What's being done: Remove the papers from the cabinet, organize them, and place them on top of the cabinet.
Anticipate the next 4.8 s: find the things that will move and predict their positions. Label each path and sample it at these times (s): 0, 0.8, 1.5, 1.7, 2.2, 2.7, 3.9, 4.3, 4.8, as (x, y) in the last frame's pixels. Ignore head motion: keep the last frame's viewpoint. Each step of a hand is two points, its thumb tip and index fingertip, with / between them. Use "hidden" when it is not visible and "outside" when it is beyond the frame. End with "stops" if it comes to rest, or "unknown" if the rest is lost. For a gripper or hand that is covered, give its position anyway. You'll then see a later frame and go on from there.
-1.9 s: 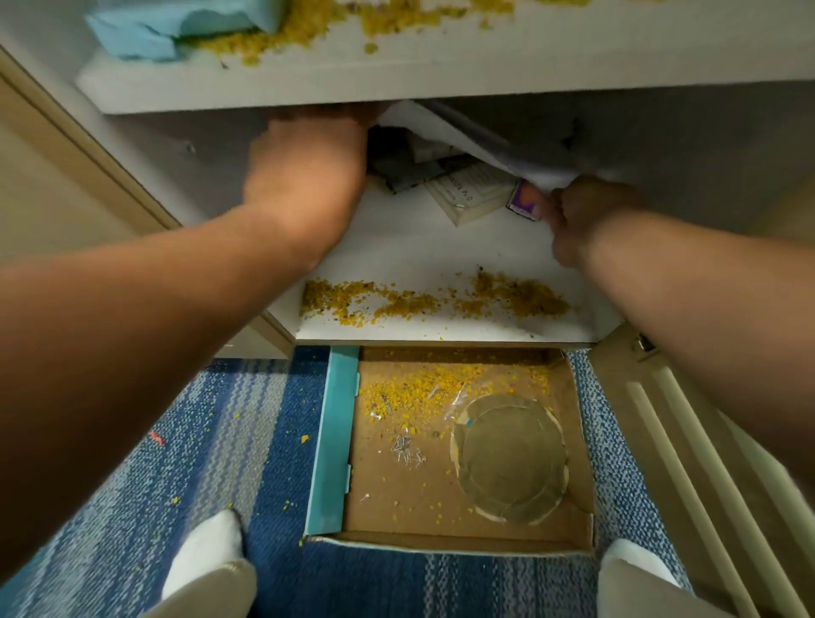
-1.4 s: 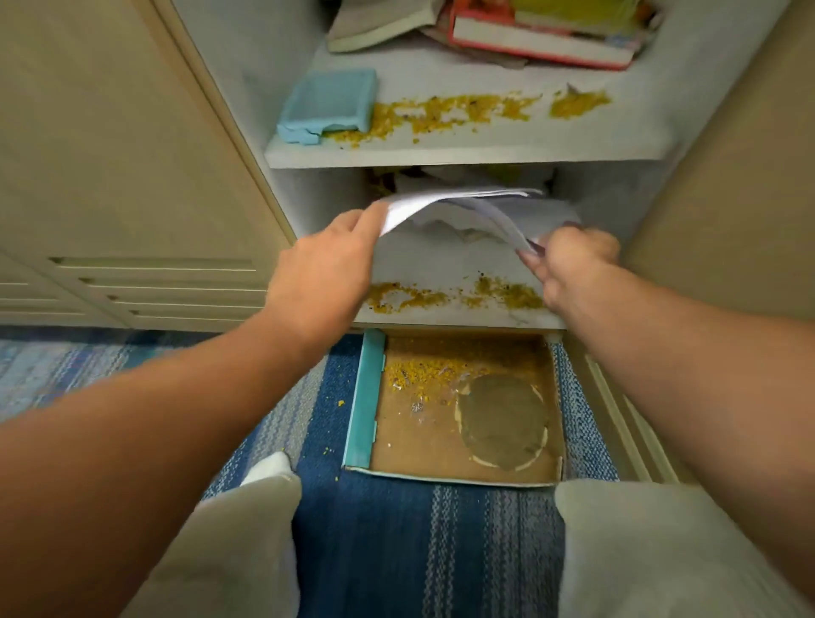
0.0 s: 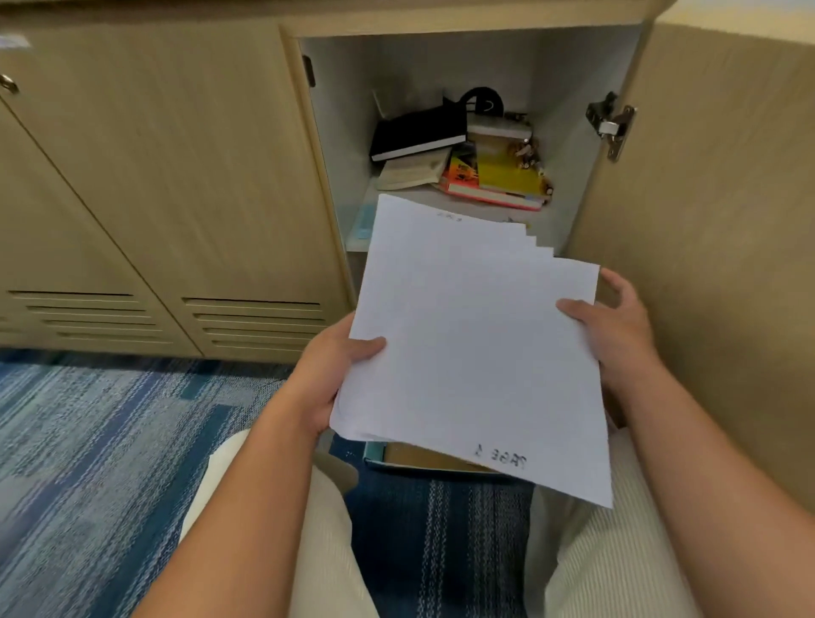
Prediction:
stack of white numbered pages: (474, 344) (441, 337) (276, 235) (267, 300) (311, 332) outside outside outside outside
left hand: (385, 344)/(394, 315) (383, 327)/(366, 300) (140, 313)/(140, 268) (175, 425)/(176, 353) (202, 475)/(217, 415) (258, 48)/outside outside outside outside
right hand: (558, 301)/(596, 269) (490, 305)/(497, 295) (359, 277)/(366, 244) (341, 390)/(347, 352) (373, 423)/(366, 392) outside outside outside outside

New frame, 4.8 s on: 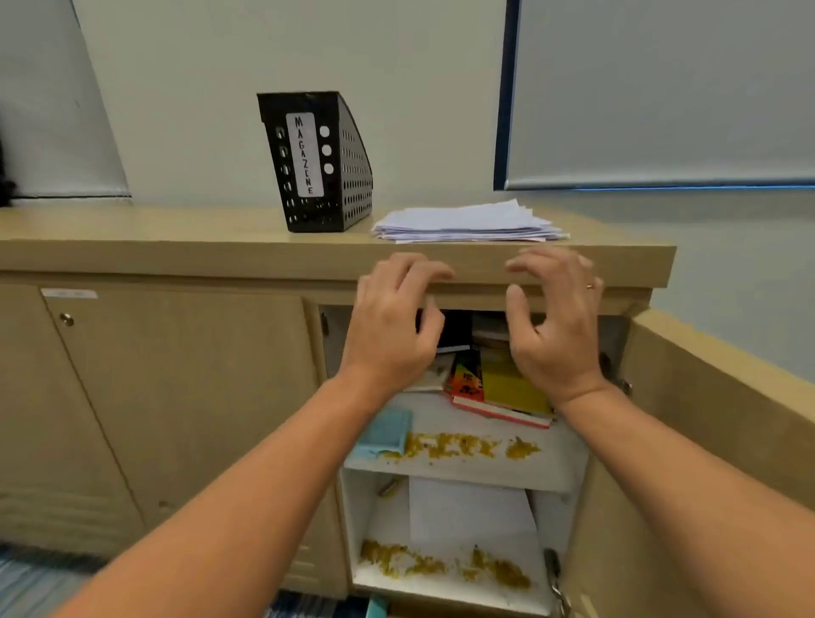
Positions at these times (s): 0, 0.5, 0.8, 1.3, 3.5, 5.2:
left hand: (430, 298)/(444, 272) outside (429, 586)/(433, 596) (424, 536)/(427, 532) unknown
right hand: (519, 287)/(513, 265) outside (496, 572)/(490, 563) (489, 528)/(493, 520) unknown

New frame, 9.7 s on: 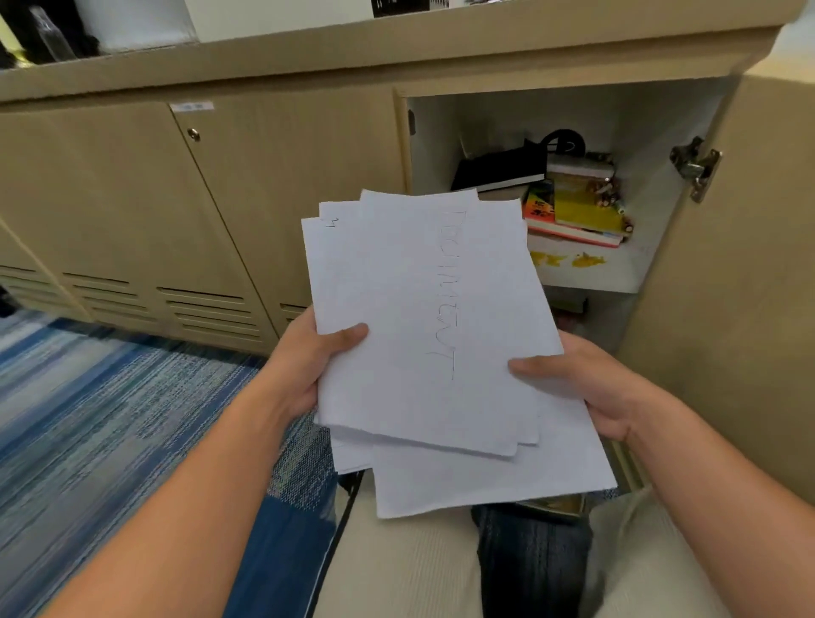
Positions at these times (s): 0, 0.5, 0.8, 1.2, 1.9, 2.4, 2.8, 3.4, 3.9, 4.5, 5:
stack of white papers marked DOCUMENT: (439, 347) (431, 293) (445, 314) (437, 242) (450, 322) (449, 311) (453, 254) (502, 97) outside outside outside
left hand: (368, 334)/(364, 309) (376, 323)/(359, 280) (391, 369)/(384, 327) (364, 280)/(342, 245) (364, 349)/(366, 301) (360, 352)/(359, 316) (358, 338)/(351, 301) (401, 195)/(394, 149) outside outside outside
right hand: (509, 368)/(493, 336) (518, 301)/(515, 284) (485, 364)/(487, 320) (494, 289)/(492, 263) (494, 326)/(487, 291) (482, 361)/(477, 317) (490, 331)/(494, 299) (562, 142)/(588, 82) outside outside outside

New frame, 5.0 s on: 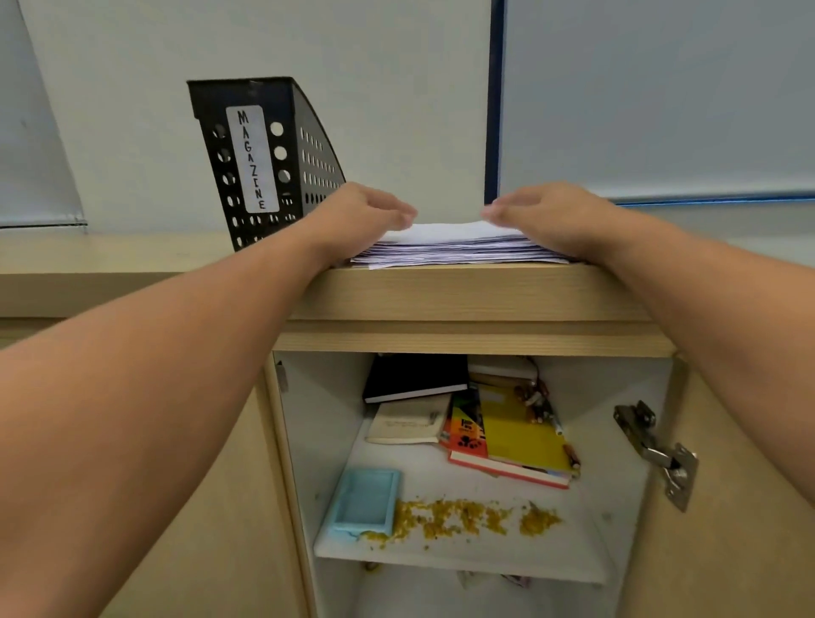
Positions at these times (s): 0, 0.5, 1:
left hand: (410, 217)/(420, 216) (386, 234)/(404, 229) outside
right hand: (483, 209)/(487, 213) (603, 190)/(566, 177) outside

